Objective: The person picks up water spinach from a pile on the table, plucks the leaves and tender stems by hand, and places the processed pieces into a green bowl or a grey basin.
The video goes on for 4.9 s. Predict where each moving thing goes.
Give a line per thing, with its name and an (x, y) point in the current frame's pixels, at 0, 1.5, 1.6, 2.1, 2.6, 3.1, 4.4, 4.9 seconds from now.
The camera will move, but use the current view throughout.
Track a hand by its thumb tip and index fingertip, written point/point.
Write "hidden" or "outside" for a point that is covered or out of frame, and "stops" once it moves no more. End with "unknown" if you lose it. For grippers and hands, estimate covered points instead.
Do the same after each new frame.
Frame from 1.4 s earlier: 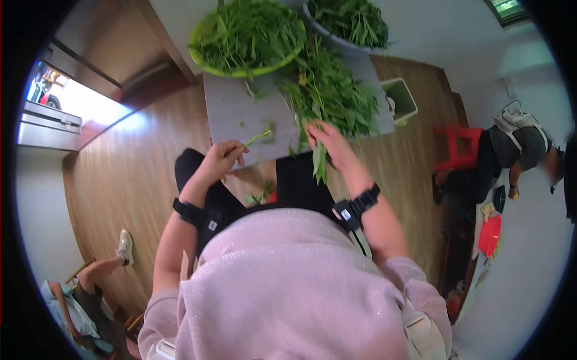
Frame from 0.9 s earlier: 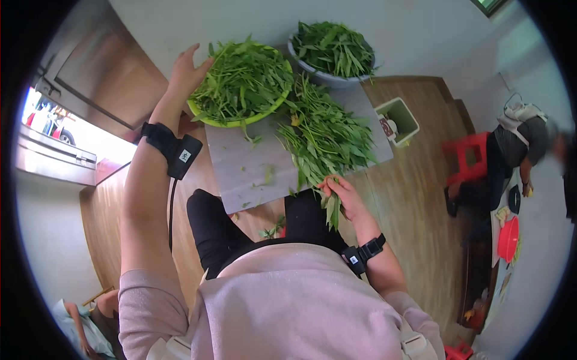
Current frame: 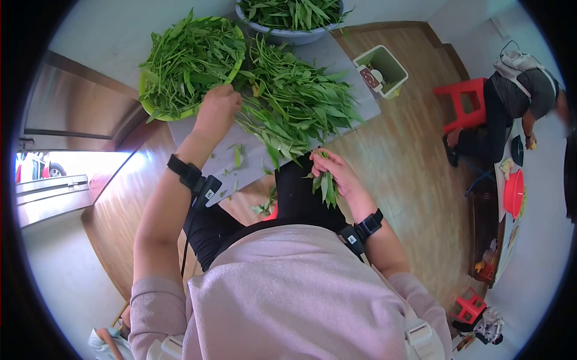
handful of water spinach leaves: (326, 184) (290, 171) (270, 178) (263, 185) (268, 191) (274, 180) (313, 185) (318, 179)
thin water spinach stalk: (255, 121) (228, 154) (224, 163) (218, 172) (225, 181) (224, 182) hidden hidden
left hand: (233, 109)/(237, 99) (200, 159)/(198, 152) (206, 167)/(204, 161) (206, 185)/(201, 171) (209, 186)/(208, 181) (206, 185)/(205, 182) (142, 78)/(135, 69) (204, 80)/(204, 69)
right hand: (317, 156)/(312, 159) (263, 159)/(258, 151) (245, 167)/(241, 157) (243, 176)/(242, 170) (244, 180)/(245, 176) (256, 150)/(252, 152) (304, 153)/(298, 155) (312, 150)/(305, 153)

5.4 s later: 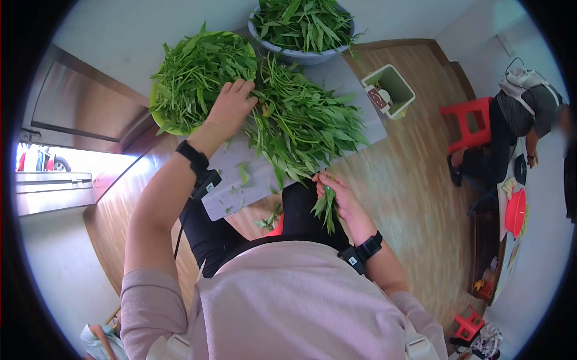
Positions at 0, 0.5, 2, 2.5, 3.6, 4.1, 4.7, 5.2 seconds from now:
handful of water spinach leaves: (326, 205) (325, 217) (255, 220) (257, 216) (258, 211) (261, 204) (260, 218) (270, 202)
leafy water spinach stalk: hidden (250, 141) (224, 216) (224, 204) (222, 200) (227, 198) (223, 198) (196, 182)
left hand: (243, 109)/(251, 101) (220, 162)/(222, 153) (216, 223)/(217, 215) (217, 217)/(219, 209) (216, 211)/(216, 206) (218, 213)/(220, 208) (219, 210)/(221, 204) (196, 192)/(195, 188)
right hand: (321, 176)/(315, 180) (312, 190)/(310, 184) (234, 217)/(234, 210) (232, 203)/(235, 200) (231, 204)/(234, 200) (239, 183)/(240, 188) (225, 204)/(225, 205) (255, 173)/(253, 180)

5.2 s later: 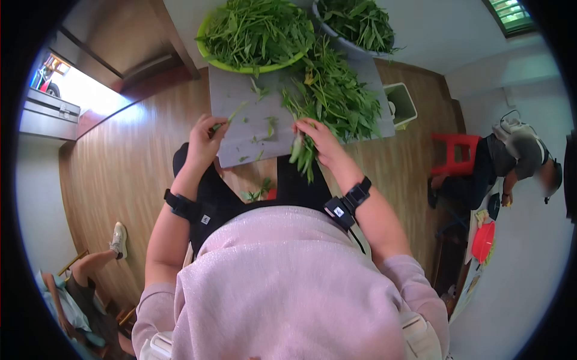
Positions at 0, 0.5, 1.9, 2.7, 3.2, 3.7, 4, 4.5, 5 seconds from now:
handful of water spinach leaves: (304, 153) (343, 150) hidden hidden hidden hidden hidden hidden hidden
water spinach sprig with narrow leaves: hidden hidden hidden (300, 103) (305, 96) (296, 136) (293, 137) (289, 141) (291, 142)
left hand: (228, 126)/(228, 122) (240, 42)/(241, 29) (195, 132)/(195, 122) (184, 140)/(185, 136) (202, 133)/(205, 128) (270, 123)/(278, 115) (265, 138)/(268, 134) (259, 142)/(263, 138) (260, 143)/(264, 140)
right hand: (299, 122)/(293, 128) (344, 122)/(338, 120) outside/(379, 1) (298, 107)/(303, 109) (308, 97)/(309, 95) (292, 132)/(288, 134) (300, 126)/(293, 129) (301, 144)/(295, 144) (315, 129)/(312, 123)

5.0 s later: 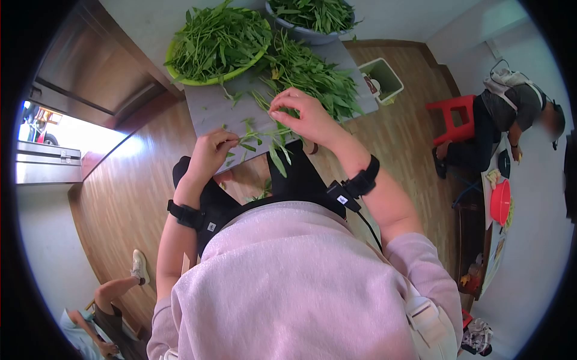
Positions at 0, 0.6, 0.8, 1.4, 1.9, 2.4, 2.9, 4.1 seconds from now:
water spinach sprig with narrow leaves: (261, 136) (255, 134) (251, 134) (239, 131) (233, 136) (245, 150) (249, 156) hidden
small handful of water spinach leaves: hidden hidden hidden (268, 141) (271, 128) (268, 144) (272, 154) (325, 145)
left hand: (233, 143)/(236, 139) (235, 143)/(237, 139) (232, 142)/(234, 139) (226, 142)/(228, 138) (224, 147)/(225, 144) (232, 151)/(237, 148) (236, 156)/(239, 152) (254, 96)/(260, 85)
right hand: (275, 117)/(273, 112) (272, 135)/(271, 132) (269, 131)/(268, 128) (261, 122)/(258, 125) (266, 110)/(262, 117) (253, 138)/(254, 145) (255, 151)/(255, 156) (317, 128)/(316, 134)

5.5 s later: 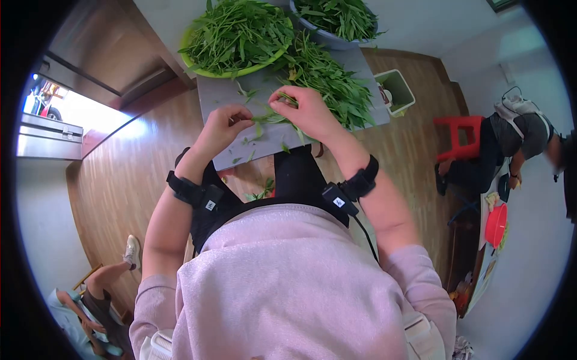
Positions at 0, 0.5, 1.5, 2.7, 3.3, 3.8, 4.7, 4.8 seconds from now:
small handful of water spinach leaves: (287, 99) (285, 103) (280, 110) (328, 113) (265, 119) (269, 121) (294, 123) (289, 128)
water spinach stalk with long leaves: (270, 120) (252, 136) (258, 134) (260, 122) (243, 132) (243, 131) (245, 137) (245, 137)
left hand: (249, 124)/(249, 119) (240, 139)/(239, 133) (231, 139)/(230, 134) (227, 143)/(227, 136) (227, 145)/(228, 137) (228, 146)/(228, 141) (228, 149)/(227, 146) (229, 150)/(228, 149)
right hand: (274, 105)/(274, 103) (253, 139)/(250, 135) (270, 113)/(271, 110) (323, 89)/(316, 89) (263, 122)/(260, 117) (264, 126)/(262, 121) (287, 95)/(282, 101) (272, 103)/(270, 111)

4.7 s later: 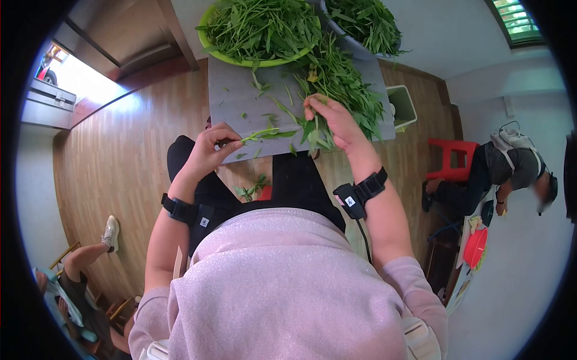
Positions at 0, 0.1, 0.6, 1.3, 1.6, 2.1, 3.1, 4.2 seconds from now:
small handful of water spinach leaves: (316, 130) (310, 133) (289, 156) (311, 143) (316, 150) (348, 164) outside hidden
water spinach stalk with long leaves: (259, 135) (259, 135) (260, 139) (248, 121) (221, 62) hidden hidden hidden
slender water spinach sprig: (288, 112) (288, 112) (288, 112) (288, 112) (288, 112) (288, 112) (288, 112) (304, 121)
left hand: (240, 145)/(239, 142) (241, 146)/(239, 145) (245, 149)/(244, 150) (234, 138)/(237, 140) (218, 71)/(217, 68) (247, 10)/(247, 0) (152, 160)/(150, 155) (159, 151)/(159, 144)
right hand: (313, 99)/(306, 104) (297, 105)/(292, 112) (264, 142)/(258, 147) (315, 113)/(310, 119) (322, 122)/(316, 127) (355, 139)/(348, 143) outside (306, 115)/(308, 116)

